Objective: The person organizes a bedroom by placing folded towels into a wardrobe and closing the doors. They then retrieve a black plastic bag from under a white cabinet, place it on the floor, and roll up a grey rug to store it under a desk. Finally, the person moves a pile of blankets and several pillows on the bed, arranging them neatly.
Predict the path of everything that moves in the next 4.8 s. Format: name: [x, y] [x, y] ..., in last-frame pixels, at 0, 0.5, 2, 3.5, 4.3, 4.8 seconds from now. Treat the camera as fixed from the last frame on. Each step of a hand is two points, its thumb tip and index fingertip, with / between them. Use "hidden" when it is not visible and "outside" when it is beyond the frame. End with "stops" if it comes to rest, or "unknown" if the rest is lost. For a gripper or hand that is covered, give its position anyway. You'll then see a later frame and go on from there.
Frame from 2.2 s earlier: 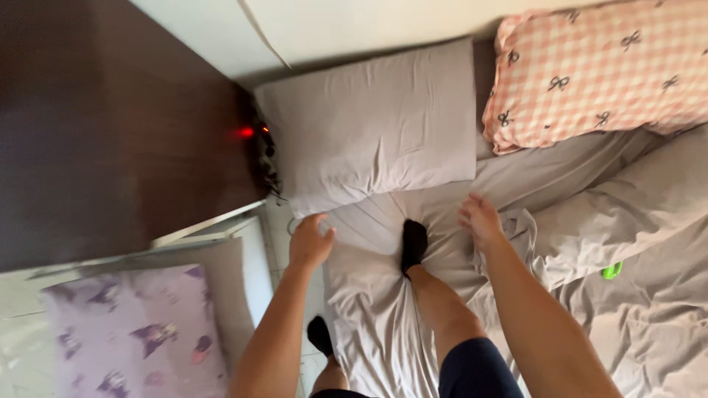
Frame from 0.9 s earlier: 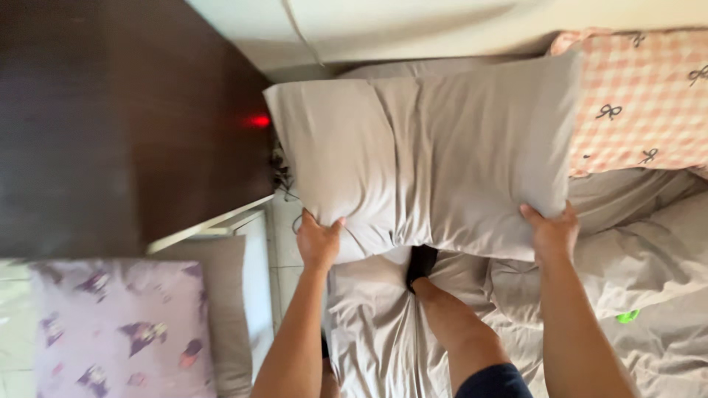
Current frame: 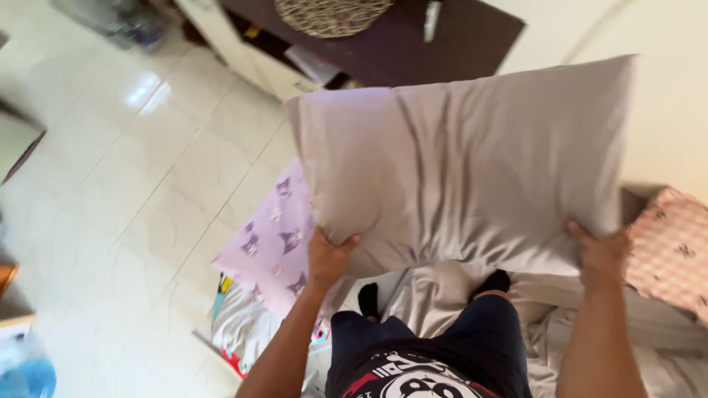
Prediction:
grey rectangular pillow: [459, 177] [313, 189] [285, 174] stops
pink checkered pillow with bows: [669, 252] [669, 252] [669, 252] outside outside [706, 315]
left hand: [357, 237]/[336, 219] [236, 300]/[214, 297] [503, 265]/[515, 245] [616, 319]/[620, 309] [670, 354]/[627, 298] outside
right hand: [567, 224]/[603, 218] [394, 163]/[407, 145] [570, 324]/[596, 321] [682, 357]/[673, 356] outside outside/[697, 355]

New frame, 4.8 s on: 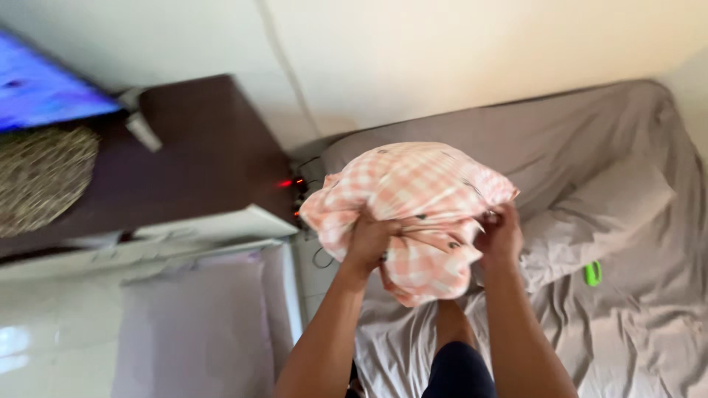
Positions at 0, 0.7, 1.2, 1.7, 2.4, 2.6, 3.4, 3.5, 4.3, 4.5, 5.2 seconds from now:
pink checkered pillow with bows: [409, 210] [295, 230] [176, 284] [198, 264] [159, 238] stops
long grey bolster pillow: [592, 221] [592, 221] [592, 221] [592, 221] [592, 221] [592, 221] [592, 221] [592, 221] [548, 276] [539, 285] [403, 347]
left hand: [402, 225]/[400, 202] outside outside outside [328, 313]/[330, 289] [395, 316]/[401, 294] [465, 314]/[468, 304] [460, 308]/[462, 299] [481, 291]/[459, 286] [471, 291]/[462, 284] outside/[333, 360]
right hand: [481, 213]/[477, 223] [382, 163]/[378, 164] [215, 230]/[216, 226] [267, 230]/[276, 207] [454, 278]/[471, 259] [512, 319]/[529, 308] [479, 323]/[480, 321] [480, 310]/[477, 313] [505, 306]/[508, 296] [485, 317]/[480, 317] [399, 276]/[377, 270]

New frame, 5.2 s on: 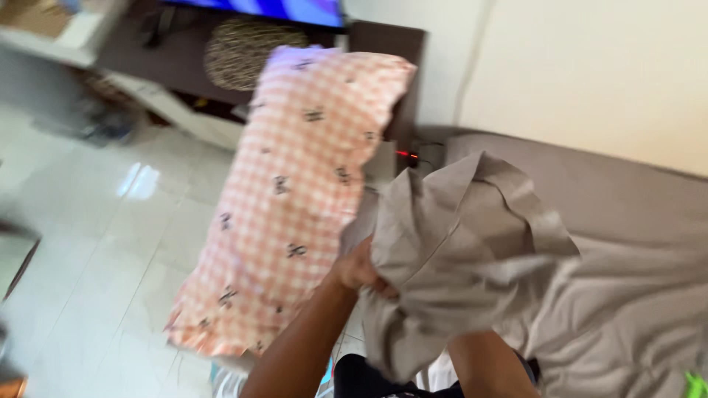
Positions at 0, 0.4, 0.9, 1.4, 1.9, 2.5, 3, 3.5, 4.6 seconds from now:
long grey bolster pillow: [465, 260] [312, 147] [273, 189] [257, 179] [272, 167] [272, 167] hidden hidden hidden
toy sword with green handle: [697, 387] [697, 387] [697, 387] [697, 387] [697, 387] [697, 387] [697, 387] [697, 387] [612, 347]
left hand: [389, 286]/[408, 240] [189, 312]/[174, 296] [226, 340]/[227, 326] [174, 343]/[153, 335] [276, 213]/[272, 193] [522, 275]/[548, 270] [562, 342]/[586, 345] [564, 324]/[580, 323] [529, 312]/[539, 311]
right hand: [461, 240]/[441, 233] [429, 105]/[426, 95] [329, 127]/[359, 101] [324, 134]/[360, 107] [412, 171]/[443, 145] [567, 353]/[610, 356] outside [554, 378]/[569, 385] [518, 340]/[528, 342]

